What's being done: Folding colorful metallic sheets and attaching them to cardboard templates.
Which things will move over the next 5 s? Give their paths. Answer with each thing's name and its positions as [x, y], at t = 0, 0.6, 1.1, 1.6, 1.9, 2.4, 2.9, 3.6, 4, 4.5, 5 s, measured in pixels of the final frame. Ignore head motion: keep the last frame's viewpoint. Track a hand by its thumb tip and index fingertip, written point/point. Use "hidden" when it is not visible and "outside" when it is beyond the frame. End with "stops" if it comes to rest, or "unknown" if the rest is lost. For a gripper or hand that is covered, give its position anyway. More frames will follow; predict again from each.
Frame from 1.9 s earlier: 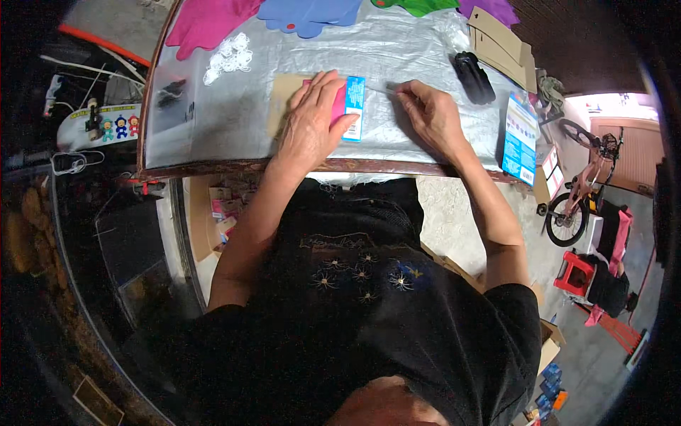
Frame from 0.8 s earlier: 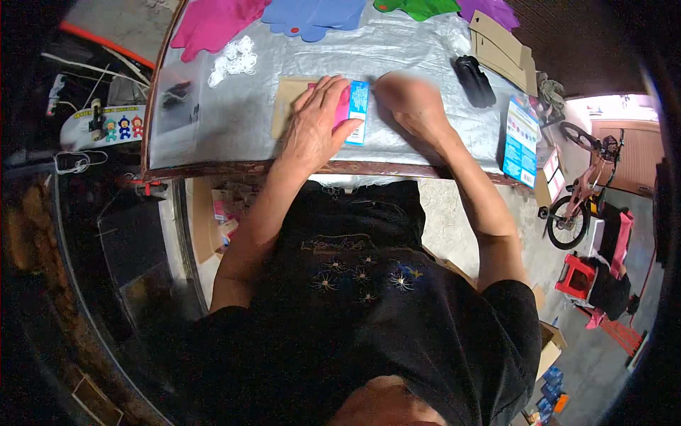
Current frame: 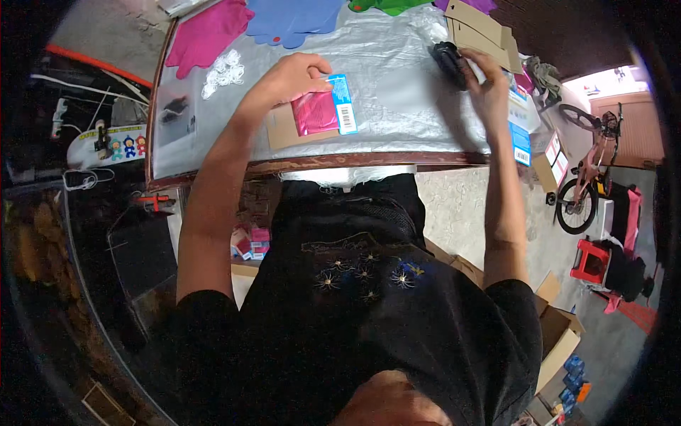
clear packet with pink foil and cardboard backing: [312, 113] [348, 95] [354, 96] [352, 105] [368, 137] [359, 141] [347, 89] [347, 93] [358, 106] stops
left hand: [327, 88]/[326, 75] [324, 52]/[339, 47] [302, 52]/[327, 46] [314, 60]/[330, 55] [352, 83]/[363, 77] [363, 102]/[370, 95] [317, 43]/[331, 43] [323, 53]/[330, 53] [332, 70]/[335, 65] [322, 84]/[336, 74] [312, 97]/[326, 83]
right hand: [461, 65]/[462, 53] [390, 64]/[383, 66] [385, 81]/[378, 87] [394, 91]/[393, 86] [381, 78]/[371, 59] [382, 85]/[380, 77] [569, 122]/[566, 111] [543, 166]/[543, 170] [401, 65]/[400, 39] [382, 77]/[378, 71] [400, 104]/[379, 80]

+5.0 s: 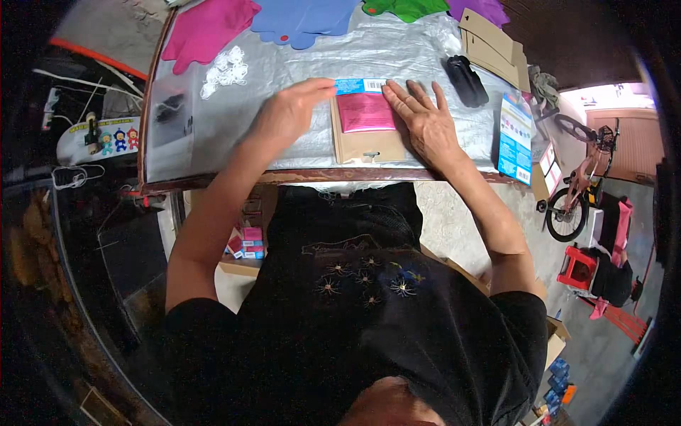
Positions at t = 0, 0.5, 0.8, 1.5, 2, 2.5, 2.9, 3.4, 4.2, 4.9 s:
clear packet with pink foil and cardboard backing: [367, 119] [372, 116] [367, 113] [376, 72] [376, 82] [371, 55] [365, 56] [325, 90] [226, 250] hidden
left hand: [316, 102]/[332, 89] [348, 80]/[339, 76] [341, 64]/[342, 59] [346, 80]/[351, 78] [342, 75]/[353, 81] [345, 41]/[344, 53] [332, 45]/[338, 58] [283, 99]/[304, 83] [238, 260]/[228, 253] [161, 223]/[155, 219]
right hand: [406, 114]/[387, 88] [399, 89]/[399, 77] [401, 76]/[392, 79] [430, 82]/[420, 85] [420, 83]/[414, 90] [406, 51]/[398, 59] [396, 40]/[389, 52] [385, 95]/[377, 112] [384, 123]/[382, 128] [398, 139]/[398, 144]

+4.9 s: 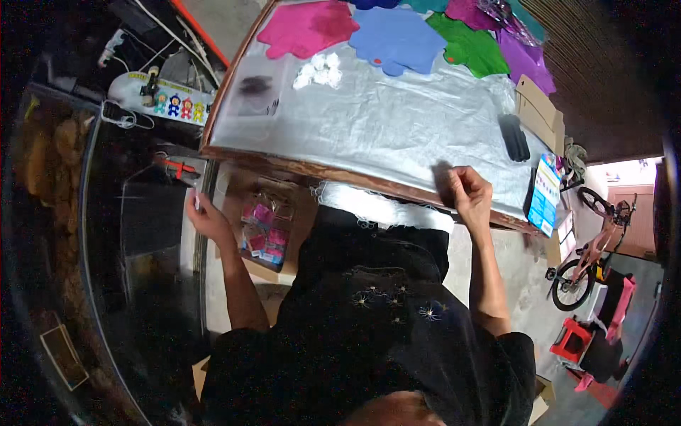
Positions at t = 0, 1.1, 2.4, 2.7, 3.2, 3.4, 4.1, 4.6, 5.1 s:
pink foil star balloon: [306, 28] [307, 23] [303, 25] [301, 26] [301, 20] [296, 22] outside [426, 123] [410, 124]
left hand: [200, 194]/[194, 189] [313, 48]/[308, 42] [303, 42]/[300, 43] [303, 42]/[300, 43] [299, 25]/[297, 26] [261, 0]/[259, 0] [344, 6]/[341, 2] [409, 150]/[407, 145] [400, 68]/[395, 59]
right hand: [451, 172]/[450, 177] [446, 170]/[446, 159] [369, 51]/[351, 32] [331, 55]/[318, 37] [310, 49]/[313, 32] [307, 51]/[315, 32] [411, 21]/[405, 18] [447, 136]/[443, 107] [404, 156]/[404, 125]

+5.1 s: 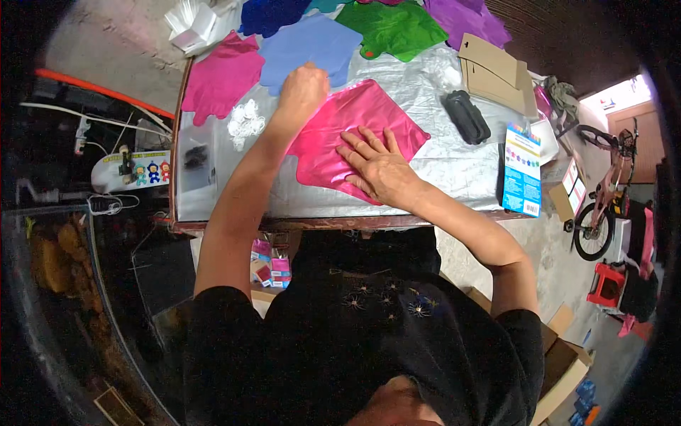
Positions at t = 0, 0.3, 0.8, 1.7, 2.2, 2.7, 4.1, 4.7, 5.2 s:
pink foil star balloon: [356, 138] [353, 139] [298, 172] stops
light blue foil star balloon: [311, 50] [313, 49] [314, 50] [348, 95] [370, 129] [376, 133] [353, 146] [353, 140] [353, 140]
left hand: [330, 82]/[323, 75] [325, 76]/[316, 73] [321, 66]/[317, 68] [201, 6]/[207, 4] [358, 180]/[366, 171] [293, 139]/[286, 137] [380, 67]/[380, 63] [388, 47]/[382, 44] [384, 39]/[379, 41]
right hand: [351, 179]/[343, 146] [357, 175]/[346, 147] [354, 86]/[341, 70] [311, 67]/[314, 48] [414, 93]/[404, 99] [410, 132]/[408, 130] [363, 186]/[361, 145] [398, 146]/[398, 103] [428, 65]/[413, 46]

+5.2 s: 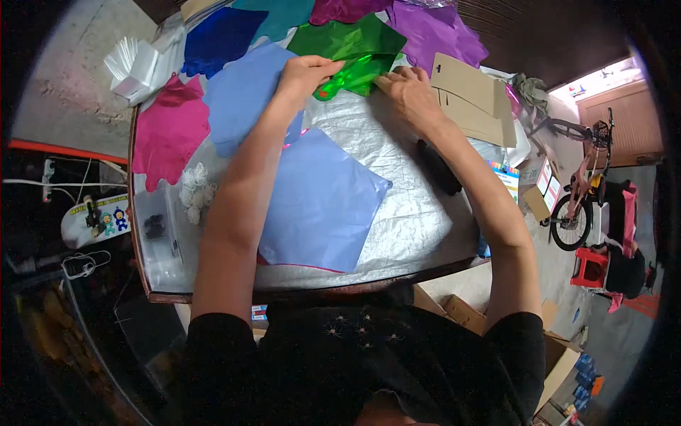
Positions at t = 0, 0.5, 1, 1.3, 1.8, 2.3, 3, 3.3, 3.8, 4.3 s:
green foil star balloon: [349, 51] [354, 45] [357, 53] [359, 59] [334, 185] [320, 190] [311, 193] [325, 206] stops
stack of brown cardboard templates: [472, 98] [472, 98] [472, 98] [472, 98] [472, 98] [472, 98] [472, 98] [472, 98] [466, 107] [470, 113]
left hand: [342, 68]/[336, 69] [357, 34]/[349, 29] outside [221, 44]/[226, 23] [292, 235]/[298, 240] [283, 260]/[278, 247] [293, 253]/[289, 240] [351, 133]/[356, 122] [404, 58]/[415, 54] [438, 78]/[442, 69]
right hand: [393, 96]/[375, 74] [350, 73]/[355, 52] [345, 76]/[356, 52] [370, 52]/[379, 39] [391, 136]/[377, 145] [379, 180]/[380, 179] [377, 213]/[386, 183] [406, 194]/[408, 156] [471, 125]/[468, 102] [478, 142]/[474, 116]

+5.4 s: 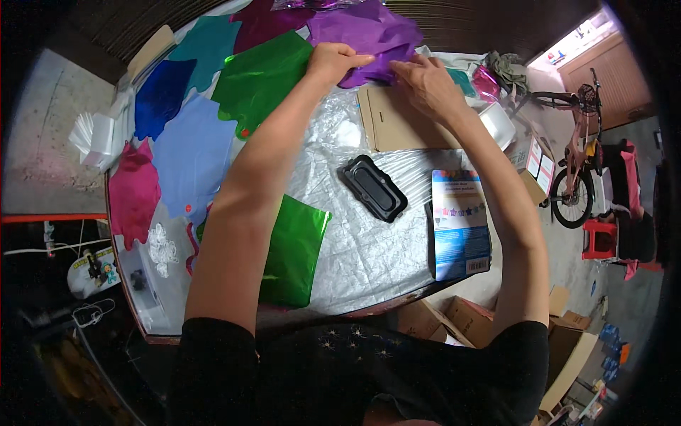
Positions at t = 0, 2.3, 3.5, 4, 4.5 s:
purple foil star balloon: [367, 38] hidden [264, 247] [251, 254] [232, 256]
left hand: [368, 62]/[355, 64] [67, 73]/[73, 61] [253, 290]/[249, 279] [224, 278]/[220, 265] [183, 106]/[183, 104]
right hand: [406, 77]/[391, 63] [354, 63]/[361, 57] [327, 202]/[330, 189] [290, 266]/[273, 241] [261, 266]/[234, 235]

